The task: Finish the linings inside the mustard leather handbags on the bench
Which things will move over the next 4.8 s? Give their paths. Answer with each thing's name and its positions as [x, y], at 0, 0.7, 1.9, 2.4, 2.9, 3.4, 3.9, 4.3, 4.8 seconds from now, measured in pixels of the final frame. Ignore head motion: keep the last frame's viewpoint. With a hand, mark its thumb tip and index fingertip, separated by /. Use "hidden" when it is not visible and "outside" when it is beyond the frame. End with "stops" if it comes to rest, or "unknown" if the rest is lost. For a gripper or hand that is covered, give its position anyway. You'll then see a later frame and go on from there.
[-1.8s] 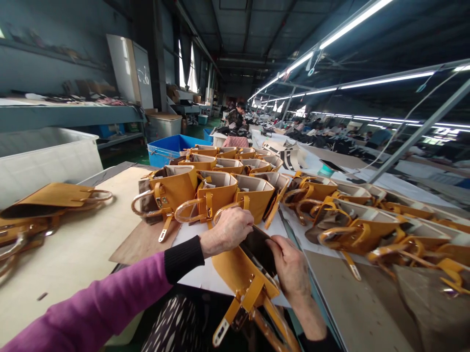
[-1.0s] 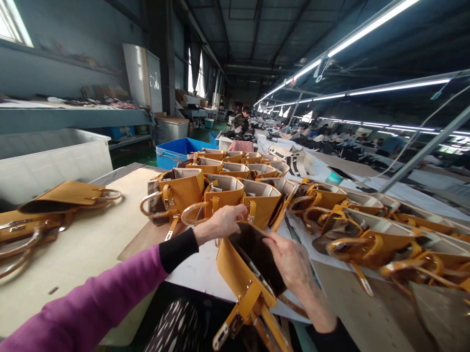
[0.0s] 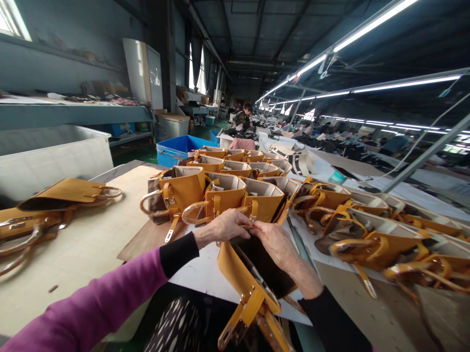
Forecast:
mustard leather handbag: [251, 271] [257, 290] [254, 305] [243, 292] [248, 296] [247, 296] [246, 292] [249, 297] [250, 297]
left hand: [250, 237]/[251, 236] [257, 238]/[250, 229] [262, 253]/[273, 253] [261, 250]/[261, 252] [267, 252]/[266, 257] [264, 247]/[267, 255] [263, 243]/[265, 250] [267, 247]/[269, 254] [253, 260]/[255, 240]
right hand: [253, 228]/[250, 235] [260, 235]/[253, 235] [290, 261]/[291, 278] unknown

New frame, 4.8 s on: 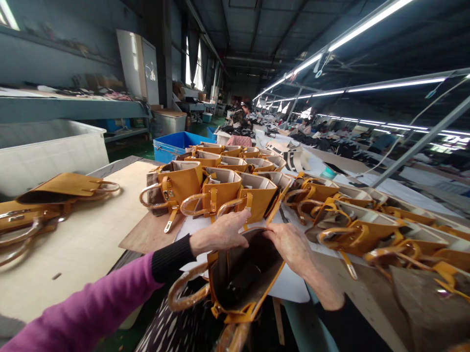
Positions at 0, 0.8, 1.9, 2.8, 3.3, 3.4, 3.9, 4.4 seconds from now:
mustard leather handbag: [244, 274] [239, 270] [237, 264] [248, 265] [260, 286] [264, 278] [255, 257] [255, 258]
left hand: [246, 243]/[249, 226] [250, 233]/[255, 232] [245, 227]/[252, 227] [232, 234]/[235, 230] [245, 239]/[247, 247] [246, 233]/[249, 241] [247, 227]/[250, 229] [255, 229]/[256, 234]
right hand: [266, 231]/[266, 238] [265, 229]/[264, 236] [255, 228]/[250, 233] [269, 231]/[276, 244] [291, 245]/[296, 259] [289, 238]/[293, 254] [280, 233]/[282, 245] [278, 231]/[278, 239]

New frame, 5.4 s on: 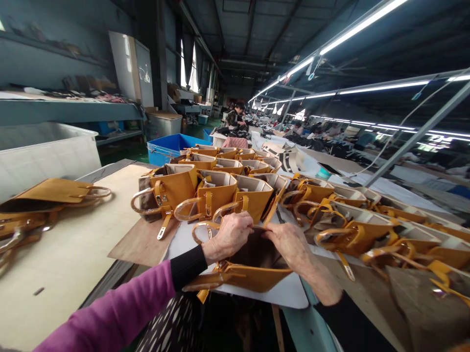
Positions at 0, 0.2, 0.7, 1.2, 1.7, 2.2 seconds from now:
mustard leather handbag: [253, 262] [252, 261] [251, 261] [247, 260] stops
left hand: [249, 229]/[248, 233] [249, 227]/[249, 232] [246, 225]/[250, 225] [232, 230]/[230, 228] [235, 229]/[235, 231] [236, 228]/[238, 229]
right hand: [266, 233]/[264, 234] [265, 232]/[264, 233] [254, 227]/[253, 231] [256, 228]/[259, 237] [243, 228]/[244, 232] [241, 225]/[242, 234]

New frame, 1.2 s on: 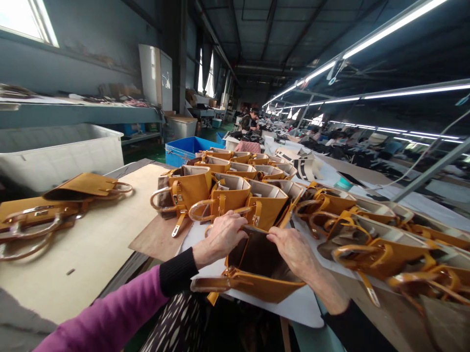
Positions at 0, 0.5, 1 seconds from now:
right hand: [269, 234]/[272, 245] [256, 234]/[256, 237] [254, 230]/[254, 239]

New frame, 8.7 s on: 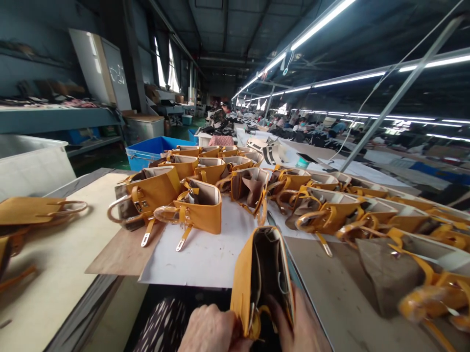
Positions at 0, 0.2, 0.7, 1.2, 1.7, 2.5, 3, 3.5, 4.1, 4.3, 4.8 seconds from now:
mustard leather handbag: [263, 284] [256, 275] [250, 290] [253, 290] [256, 290] [255, 289] [253, 278] [250, 275] [252, 271] stops
left hand: [237, 335]/[229, 344] [232, 341]/[222, 349] [246, 243]/[258, 240] [260, 244]/[258, 247] [261, 247]/[270, 249] [256, 252]/[263, 261] [253, 229]/[253, 234] [248, 225]/[251, 229] [251, 224]/[250, 231] [251, 225]/[251, 231] [250, 220]/[251, 227]
right hand: [273, 297]/[279, 277] [277, 268]/[274, 270] [268, 255]/[261, 248] [275, 252]/[270, 250] [274, 249]/[271, 249] [276, 259]/[272, 245] [273, 246]/[272, 246] [281, 253]/[278, 240] [279, 236]/[276, 239] [278, 235]/[275, 237] [273, 235]/[271, 228]

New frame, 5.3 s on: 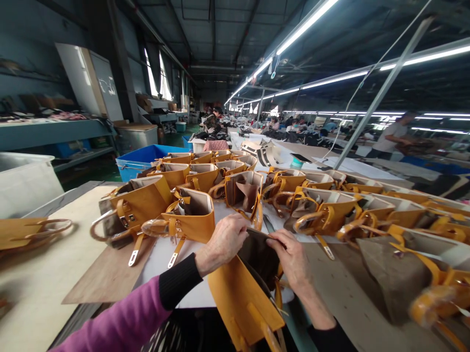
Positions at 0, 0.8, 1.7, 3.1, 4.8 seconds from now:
mustard leather handbag: [248, 284] [245, 271] [243, 271] [258, 298] [239, 270]
left hand: [243, 232]/[242, 239] [236, 230]/[238, 233] [238, 229]/[240, 230] [245, 241]/[253, 235] [244, 253]/[243, 257]
right hand: [268, 238]/[266, 241] [269, 232]/[269, 239] [246, 223]/[247, 232] [273, 243]/[274, 252] [263, 239]/[261, 245]

